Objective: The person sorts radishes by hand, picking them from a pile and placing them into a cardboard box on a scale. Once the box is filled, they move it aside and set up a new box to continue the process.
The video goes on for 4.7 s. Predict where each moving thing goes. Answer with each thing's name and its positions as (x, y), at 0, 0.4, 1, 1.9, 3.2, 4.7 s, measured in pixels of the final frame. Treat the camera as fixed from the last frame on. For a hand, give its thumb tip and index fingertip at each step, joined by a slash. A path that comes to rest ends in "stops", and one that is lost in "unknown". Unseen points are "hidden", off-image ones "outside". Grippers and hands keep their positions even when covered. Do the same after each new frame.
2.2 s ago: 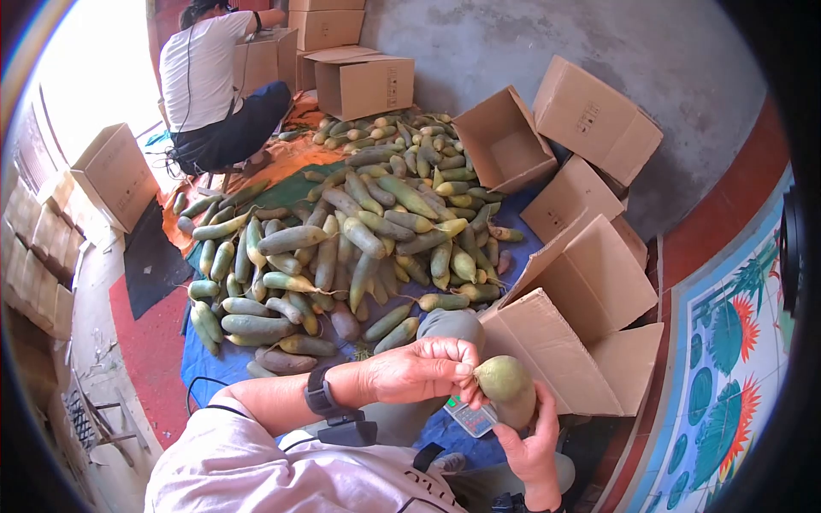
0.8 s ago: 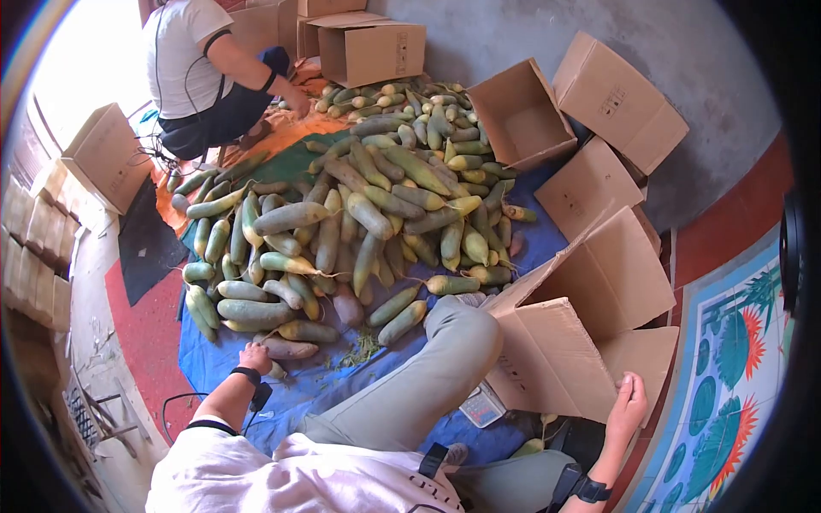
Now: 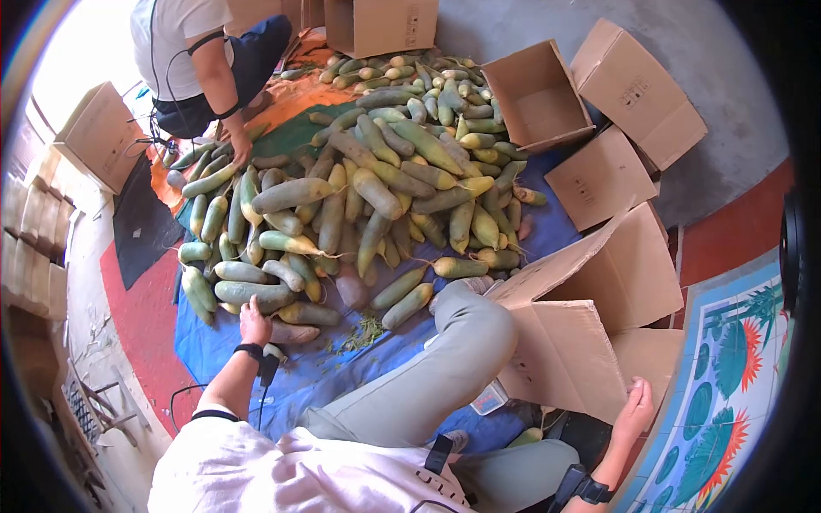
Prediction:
green radish with orange root end: (289, 242) (289, 242) (289, 242) (289, 242) (362, 326) (553, 397)
left hand: (265, 320)/(253, 296) (265, 313)/(263, 288) (263, 321)/(263, 299) (327, 279)/(328, 276) (348, 263)/(361, 273) (418, 345)/(467, 310)
right hand: (641, 382)/(634, 381) (641, 382)/(633, 380) (638, 387)/(631, 383) (639, 386)/(632, 382) (633, 393)/(632, 387) (539, 435)/(574, 389)

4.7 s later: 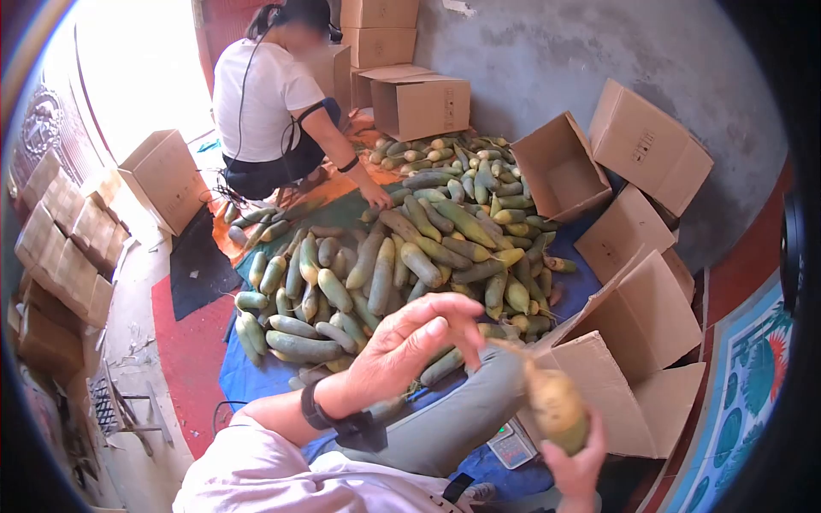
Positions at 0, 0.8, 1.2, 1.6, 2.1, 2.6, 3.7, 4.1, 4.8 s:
long grey-green radish: hidden (374, 412) (376, 410) (371, 417) (381, 413) (383, 401) (488, 453) (571, 429) (652, 417)
left hand: (441, 322)/(473, 311) (351, 403)/(352, 394) (356, 409)/(356, 403) (349, 428)/(338, 416) (359, 433)/(348, 420) (389, 406)/(368, 402) (441, 429)/(455, 421) (458, 396)/(480, 404) (347, 388)/(341, 389)
right hand: (548, 446)/(580, 406) (657, 402)/(658, 397) (661, 401)/(656, 404) (660, 401)/(654, 405) (656, 404)/(649, 409) (650, 409)/(644, 412) (531, 474)/(564, 443) (594, 484)/(642, 458) (659, 409)/(662, 410)

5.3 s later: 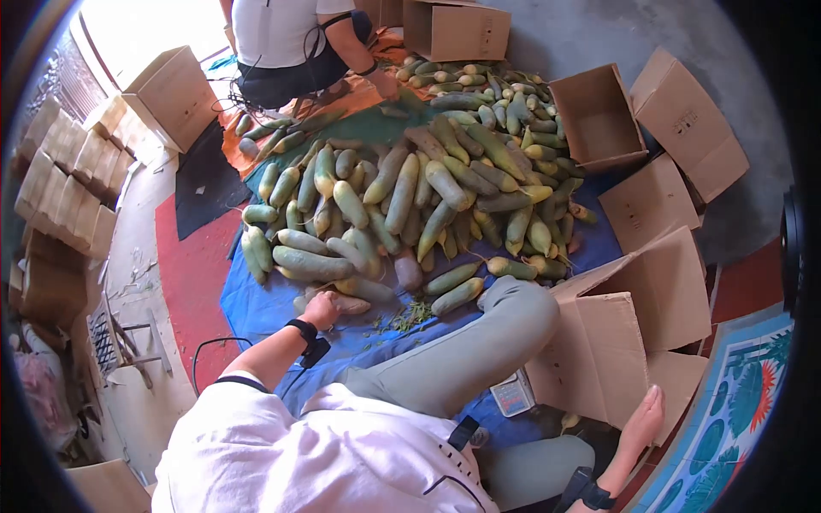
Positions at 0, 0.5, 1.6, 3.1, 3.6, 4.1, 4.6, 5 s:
green radish with yellow tip: (457, 296) (457, 296) (457, 296) (430, 299) (432, 299) (437, 296) (405, 295) (437, 244)
left hand: (340, 307)/(336, 299) (333, 321)/(326, 321) (359, 324)/(367, 309) (406, 318)/(401, 312) (414, 319)/(404, 303) (429, 311)/(414, 310) (400, 293)/(381, 294) (412, 247)/(409, 262)
right hand: (656, 388)/(652, 388) (649, 391)/(646, 391) (648, 453)/(660, 445) (599, 460)/(604, 456) (604, 445)/(606, 447) stops

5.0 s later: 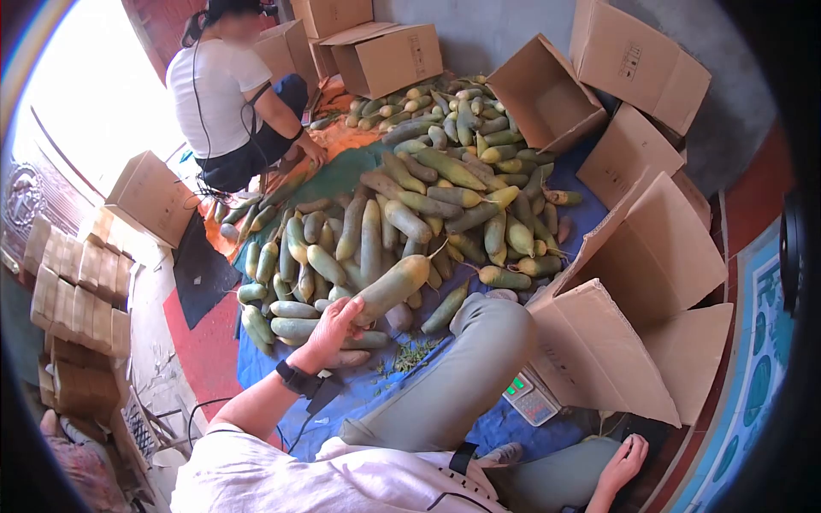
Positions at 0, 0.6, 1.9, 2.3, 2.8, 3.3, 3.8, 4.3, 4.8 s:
green radish with yellow tip: (389, 290) (470, 458) (724, 357) (679, 368) (657, 354) (660, 351) hidden hidden hidden
left hand: (360, 301)/(367, 313) (430, 403)/(451, 401) (504, 371)/(519, 383) (504, 377)/(514, 387) (511, 381)/(523, 393) (521, 385)/(531, 397) (523, 387)/(533, 400) (515, 388)/(529, 399) (457, 324)/(474, 326)
right hand: (632, 441)/(634, 438) (560, 506)/(604, 479) unknown

